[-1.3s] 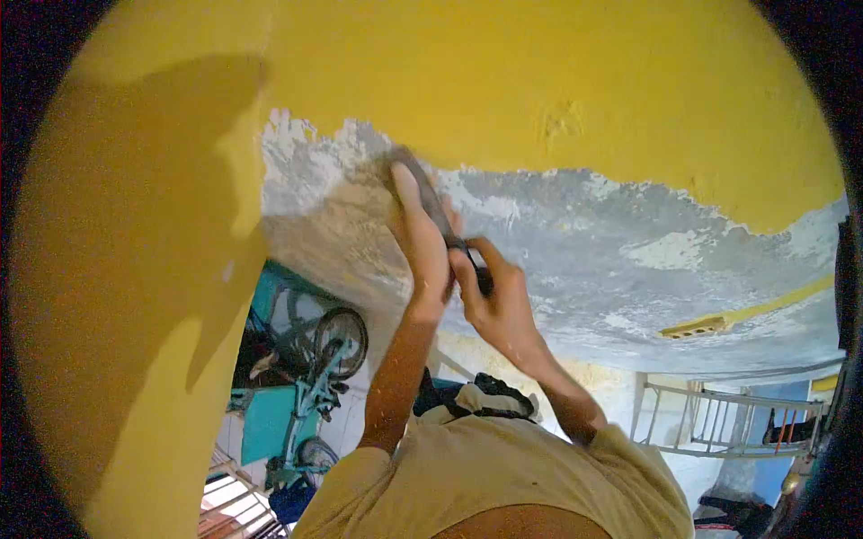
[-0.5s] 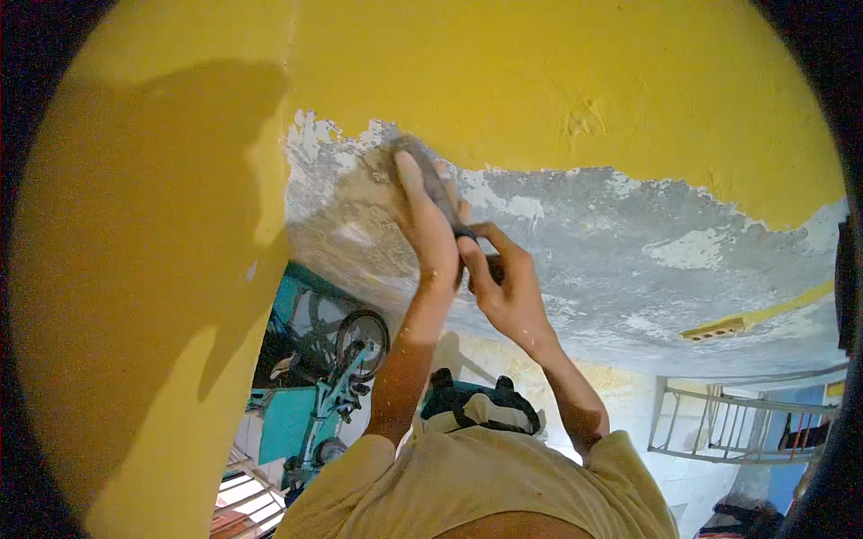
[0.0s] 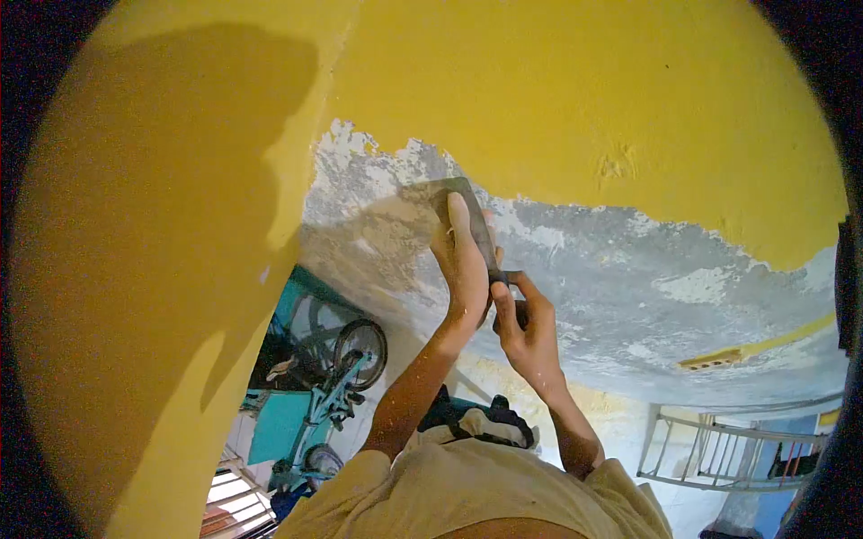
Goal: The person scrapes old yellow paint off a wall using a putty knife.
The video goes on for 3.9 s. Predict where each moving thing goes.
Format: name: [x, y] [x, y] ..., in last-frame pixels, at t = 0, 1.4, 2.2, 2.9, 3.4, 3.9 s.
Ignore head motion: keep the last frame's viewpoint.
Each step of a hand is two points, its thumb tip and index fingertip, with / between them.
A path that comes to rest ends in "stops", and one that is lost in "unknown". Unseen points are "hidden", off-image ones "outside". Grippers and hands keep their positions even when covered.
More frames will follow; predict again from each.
metal putty knife with black handle: [487, 256] [451, 223] [460, 215] [447, 225] [600, 417] [570, 368]
left hand: [447, 191]/[469, 201] [416, 170]/[448, 186] [411, 156]/[443, 172] [394, 181]/[394, 172] [491, 177]/[449, 157] [442, 389]/[439, 388]
right hand: [495, 284]/[491, 280] [472, 270]/[474, 260] [479, 249]/[479, 245] [481, 263]/[477, 253] [602, 427]/[600, 431] [570, 387]/[569, 388]

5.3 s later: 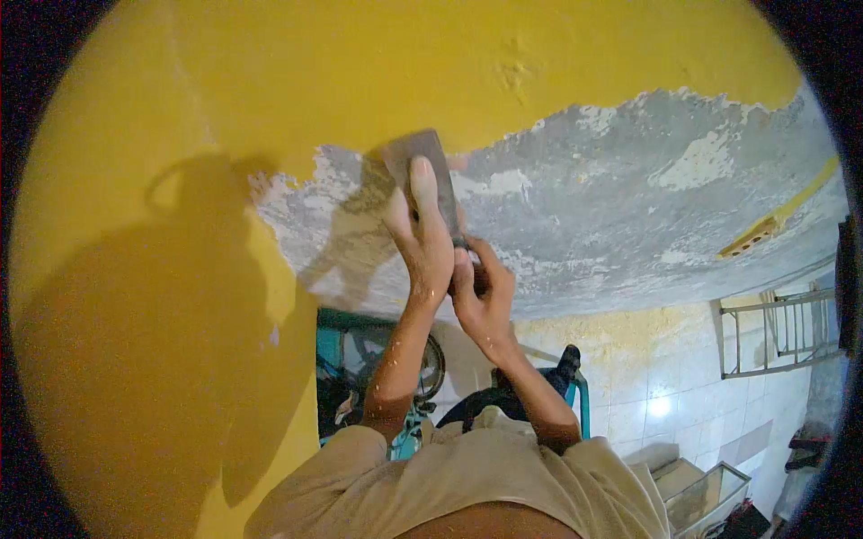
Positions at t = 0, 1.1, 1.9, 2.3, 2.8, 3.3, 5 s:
metal putty knife with black handle: [449, 216] [461, 232] [451, 231] [452, 241] [444, 244] [439, 240] [658, 306]
left hand: [419, 184]/[444, 194] [432, 189]/[466, 199] [422, 184]/[455, 193] [419, 193]/[452, 203] [403, 193]/[442, 202] [397, 185]/[431, 194] [540, 155]/[509, 108]
right hand: [455, 258]/[454, 248] [469, 267]/[466, 263] [467, 267]/[464, 261] [464, 271]/[462, 264] [454, 277]/[453, 268] [452, 271]/[450, 261] [667, 321]/[668, 325]

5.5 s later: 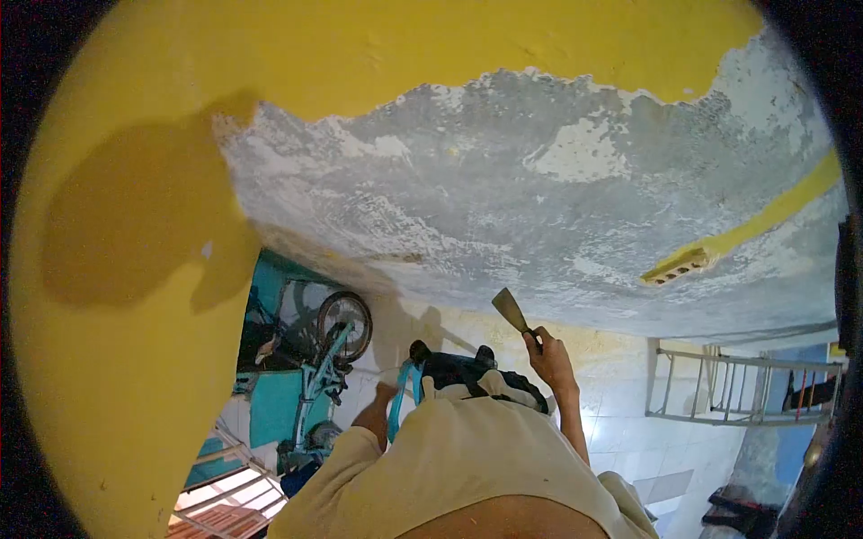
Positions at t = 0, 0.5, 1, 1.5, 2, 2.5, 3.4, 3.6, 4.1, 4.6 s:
metal putty knife with black handle: [519, 322] [470, 312] [361, 409] [385, 384] [435, 340] [370, 210] [346, 169] [349, 173] [355, 177] [338, 159]
left hand: [405, 381]/[399, 385] [409, 384]/[406, 378] [407, 366]/[406, 357] [454, 288]/[460, 290] [432, 312]/[442, 310] [330, 197]/[355, 180] [303, 142]/[340, 137] [301, 143]/[336, 137] [307, 145]/[338, 142] [297, 141]/[332, 131]
right hand: [530, 336]/[536, 338] [481, 324]/[489, 318] [387, 410]/[385, 409] [405, 392]/[415, 404] [441, 348]/[450, 352] [385, 234]/[398, 235] [363, 196]/[376, 202] [363, 195]/[376, 201] [357, 194]/[372, 200] [352, 186]/[366, 190]

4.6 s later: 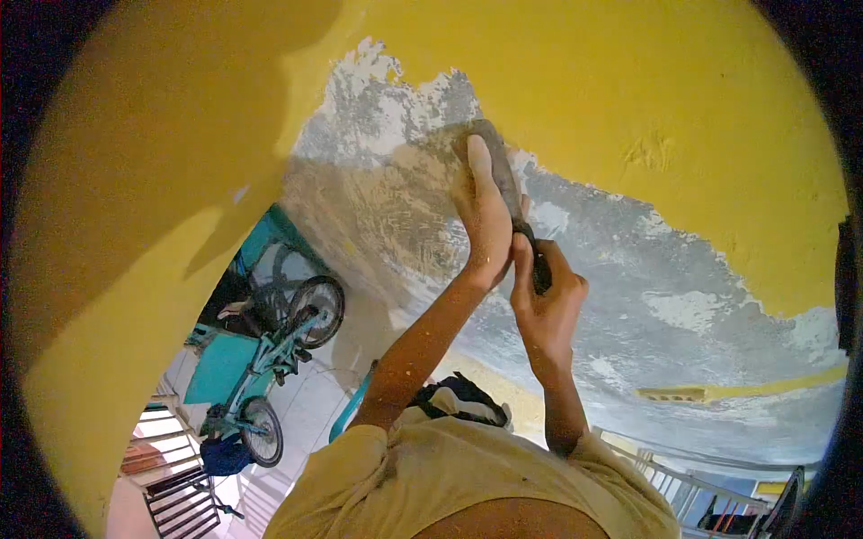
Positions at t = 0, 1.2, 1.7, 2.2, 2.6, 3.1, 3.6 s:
metal putty knife with black handle: [512, 205] [522, 227] [534, 237] [525, 225] [512, 196] [517, 217] [501, 197]
left hand: [473, 149]/[507, 161] [487, 158]/[517, 177] [489, 162]/[515, 175] [486, 157]/[508, 173] [469, 129]/[495, 141] [475, 138]/[502, 154] [466, 132]/[495, 147]
right hand: [521, 248]/[526, 257] [531, 263]/[529, 279] [540, 264]/[539, 277] [536, 257]/[534, 271] [522, 236]/[523, 252] [524, 246]/[520, 259] [511, 234]/[507, 252]

